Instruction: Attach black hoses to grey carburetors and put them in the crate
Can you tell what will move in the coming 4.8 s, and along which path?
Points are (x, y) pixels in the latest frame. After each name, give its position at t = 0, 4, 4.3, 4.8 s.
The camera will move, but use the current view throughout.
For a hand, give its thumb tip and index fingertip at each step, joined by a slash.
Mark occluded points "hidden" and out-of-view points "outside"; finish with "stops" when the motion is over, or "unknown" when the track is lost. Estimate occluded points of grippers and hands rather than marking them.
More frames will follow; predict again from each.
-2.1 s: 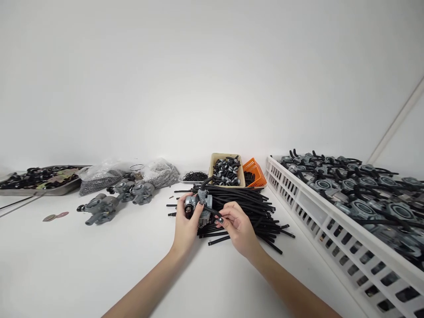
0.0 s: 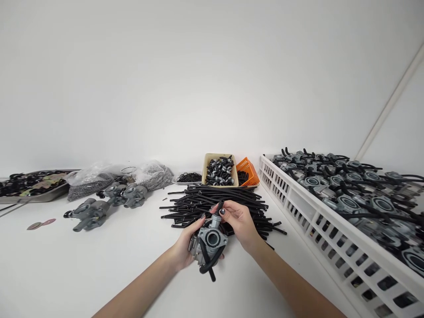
left hand: (207, 216)/(219, 230) (212, 236)/(221, 234) (208, 229)/(216, 229) (208, 233)/(216, 232)
right hand: (218, 209)/(212, 210) (280, 281)/(263, 258) (220, 181)/(215, 180) (216, 173)/(214, 174)

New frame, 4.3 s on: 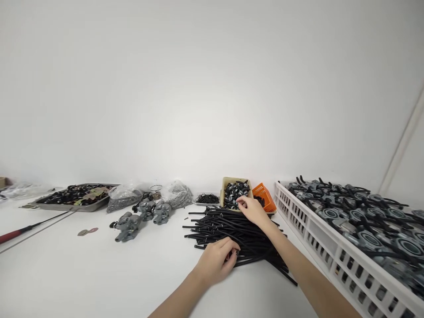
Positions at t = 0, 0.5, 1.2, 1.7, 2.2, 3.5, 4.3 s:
grey carburetor: (162, 212) (162, 212) (165, 211) (173, 226) (279, 301) (254, 263) (255, 262)
carburetor cap with black rubber elbow: hidden hidden (264, 227) (264, 226) (267, 220) (256, 235) (260, 239)
left hand: (233, 251)/(240, 252) (232, 255)/(239, 255) (168, 215)/(161, 218) (170, 230)/(164, 240) (273, 285)/(264, 291) (261, 264)/(253, 248) (258, 259)/(252, 246)
right hand: (240, 204)/(235, 204) (235, 197)/(233, 197) (259, 224)/(260, 226) (260, 222)/(261, 225) (268, 216)/(270, 218) (255, 228)/(257, 229) (263, 250)/(255, 239)

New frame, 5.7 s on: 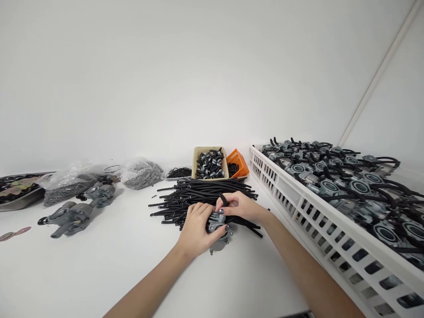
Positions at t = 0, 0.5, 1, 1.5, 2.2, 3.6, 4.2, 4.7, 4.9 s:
right hand: (218, 212)/(218, 212) (226, 215)/(225, 211) (224, 211)/(217, 199) (223, 215)/(215, 190) (227, 214)/(217, 189) (226, 215)/(215, 188) (224, 218)/(211, 193) (224, 218)/(214, 187) (224, 219)/(214, 188)

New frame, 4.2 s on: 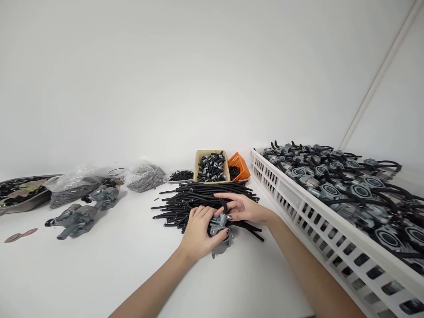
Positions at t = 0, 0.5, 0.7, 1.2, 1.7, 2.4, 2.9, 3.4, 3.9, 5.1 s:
grey carburetor: (220, 235) (220, 234) (220, 235) (220, 233) (220, 233) (220, 233) (220, 233) (220, 232) (220, 233) (211, 217)
carburetor cap with black rubber elbow: (225, 208) (228, 207) (228, 207) (229, 207) (227, 209) (227, 210) (227, 210) (227, 207) (226, 212) (216, 183)
left hand: (226, 229)/(221, 219) (227, 229)/(221, 220) (226, 229)/(222, 220) (226, 228)/(221, 219) (226, 229)/(222, 218) (227, 229)/(223, 216) (227, 230)/(223, 216) (227, 229)/(223, 216) (227, 231)/(220, 206) (204, 204)/(209, 190)
right hand: (226, 222)/(213, 196) (225, 221)/(216, 190) (225, 222)/(215, 191) (224, 220)/(215, 195) (224, 221)/(216, 196) (226, 214)/(223, 210) (225, 215)/(222, 210) (233, 198)/(225, 197) (220, 221)/(219, 220) (224, 192)/(219, 193)

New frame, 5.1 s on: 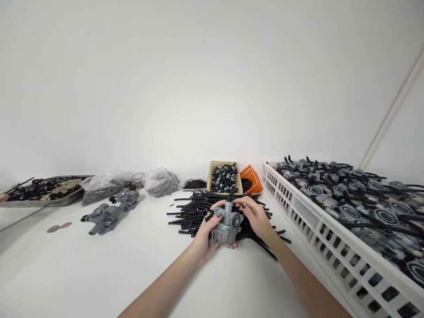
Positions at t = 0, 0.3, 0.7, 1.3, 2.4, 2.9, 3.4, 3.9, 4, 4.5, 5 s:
grey carburetor: (226, 227) (188, 198) (176, 199) (178, 197) (204, 159) (205, 158) (206, 159) (204, 161) stops
carburetor cap with black rubber elbow: (231, 194) (181, 171) (167, 176) (172, 172) (196, 119) (192, 114) (192, 116) (191, 119) (191, 118) (200, 119) (193, 112)
black rubber hose: hidden hidden hidden (290, 192) (272, 160) (263, 160) (270, 162) (277, 168) (278, 169) (280, 171) (270, 183)
left hand: (222, 214)/(224, 201) (178, 190)/(181, 182) (167, 192)/(169, 186) (172, 190)/(172, 183) (195, 145)/(194, 137) (190, 148)/(192, 139) (189, 148)/(193, 138) (187, 149)/(193, 146) (188, 148)/(192, 143) (192, 147)/(197, 143) (187, 147)/(191, 146)
right hand: (239, 204)/(233, 205) (230, 204)/(224, 201) (217, 193)/(215, 194) (275, 148)/(271, 140) (230, 156)/(229, 163) (236, 157)/(230, 168) (235, 158)/(234, 168) (231, 164)/(235, 176) (231, 164)/(234, 176) (231, 173)/(230, 178) (230, 176)/(231, 180)

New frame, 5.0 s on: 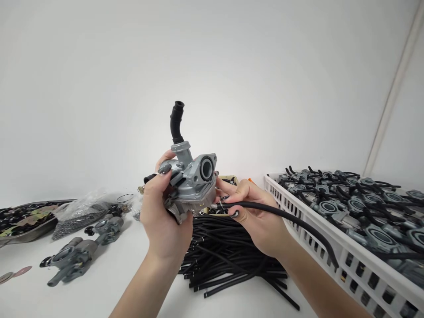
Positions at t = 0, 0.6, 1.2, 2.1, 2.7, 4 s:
grey carburetor: (191, 184) (192, 183) (190, 185) (195, 185) (213, 193) (217, 192)
carburetor cap with black rubber elbow: (176, 123) (188, 124) (183, 128) (194, 136) (219, 145) (222, 149)
black rubber hose: (286, 216) (294, 229) (273, 233) (262, 172) (240, 157) (193, 165)
left hand: (169, 168)/(175, 167) (178, 173)/(176, 158) (177, 175)/(174, 161) (186, 177)/(185, 158) (202, 181)/(205, 157) (207, 166)/(213, 166)
right hand: (229, 205)/(230, 210) (226, 204)/(229, 210) (223, 204)/(227, 209) (235, 179)/(240, 177) (235, 183)/(239, 159) (238, 175)/(231, 164)

